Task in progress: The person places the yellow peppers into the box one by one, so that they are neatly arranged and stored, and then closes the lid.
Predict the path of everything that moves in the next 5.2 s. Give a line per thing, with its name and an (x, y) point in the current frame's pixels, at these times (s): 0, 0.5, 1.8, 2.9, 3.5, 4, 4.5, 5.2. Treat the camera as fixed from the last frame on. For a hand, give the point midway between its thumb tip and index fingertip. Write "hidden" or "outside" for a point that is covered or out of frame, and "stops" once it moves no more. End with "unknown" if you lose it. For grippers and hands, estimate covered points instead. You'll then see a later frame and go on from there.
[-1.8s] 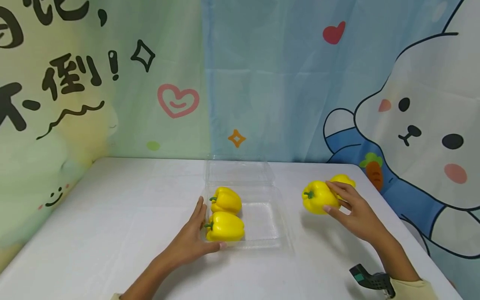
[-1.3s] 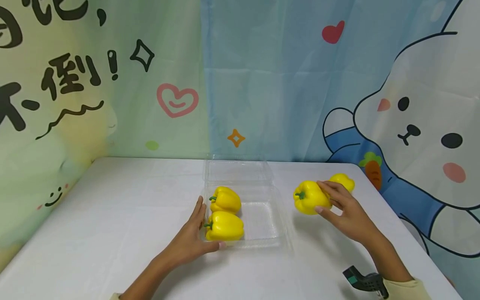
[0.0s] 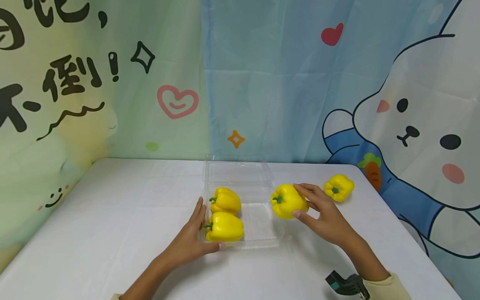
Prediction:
yellow bell pepper: (289, 202) (278, 207) (267, 221) (262, 225) stops
right hand: (296, 197) (287, 202) (273, 213) (266, 218) (267, 220) (266, 218) (268, 215) (302, 193)

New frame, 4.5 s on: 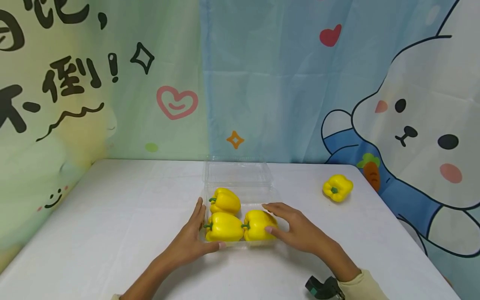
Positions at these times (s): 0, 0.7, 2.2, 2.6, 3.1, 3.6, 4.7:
right hand: (268, 215) (301, 193) (345, 177) (350, 173) (349, 177) (343, 177) (339, 179)

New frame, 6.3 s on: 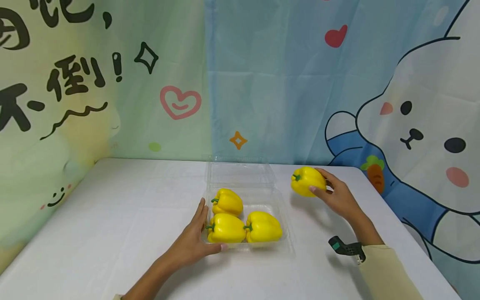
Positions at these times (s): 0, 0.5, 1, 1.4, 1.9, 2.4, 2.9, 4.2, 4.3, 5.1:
yellow bell pepper: (308, 182) (299, 183) (295, 183) (291, 182) (284, 182) (275, 185) (267, 189) (261, 199) (261, 199) (259, 203)
right hand: (316, 176) (307, 178) (303, 178) (300, 177) (293, 177) (284, 180) (276, 183) (267, 191) (267, 190) (266, 196)

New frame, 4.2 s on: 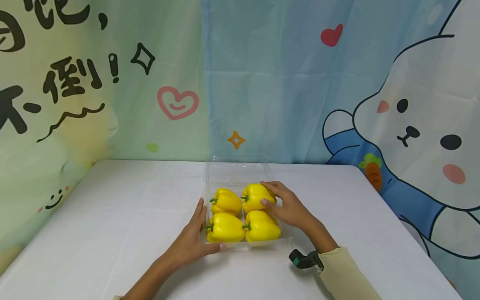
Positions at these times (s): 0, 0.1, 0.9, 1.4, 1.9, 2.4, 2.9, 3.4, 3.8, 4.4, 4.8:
right hand: (265, 190) (265, 189) (264, 195) (264, 195) (269, 189) (284, 175) (285, 176) (279, 178) stops

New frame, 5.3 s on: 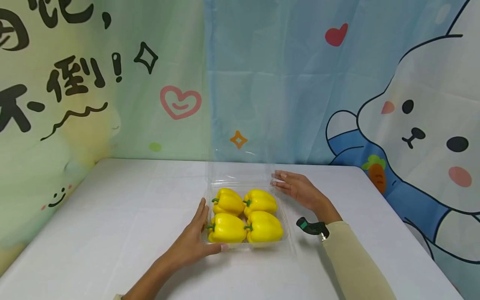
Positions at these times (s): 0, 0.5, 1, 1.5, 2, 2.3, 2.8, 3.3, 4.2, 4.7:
right hand: (282, 173) (285, 166) (285, 164) (287, 161) (291, 160) (291, 160) (293, 161) (296, 164) (291, 185) (293, 189)

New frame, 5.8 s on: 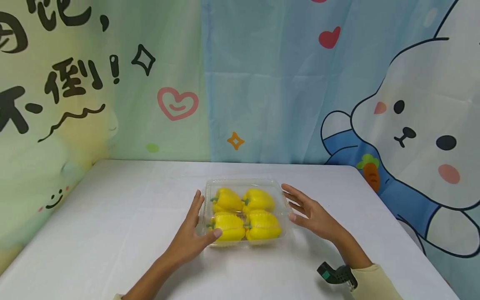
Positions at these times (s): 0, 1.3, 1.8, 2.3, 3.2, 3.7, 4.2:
left hand: (218, 207) (211, 219) (211, 232) (210, 236) (210, 240) stops
right hand: (290, 198) (291, 214) (292, 219) (290, 221) stops

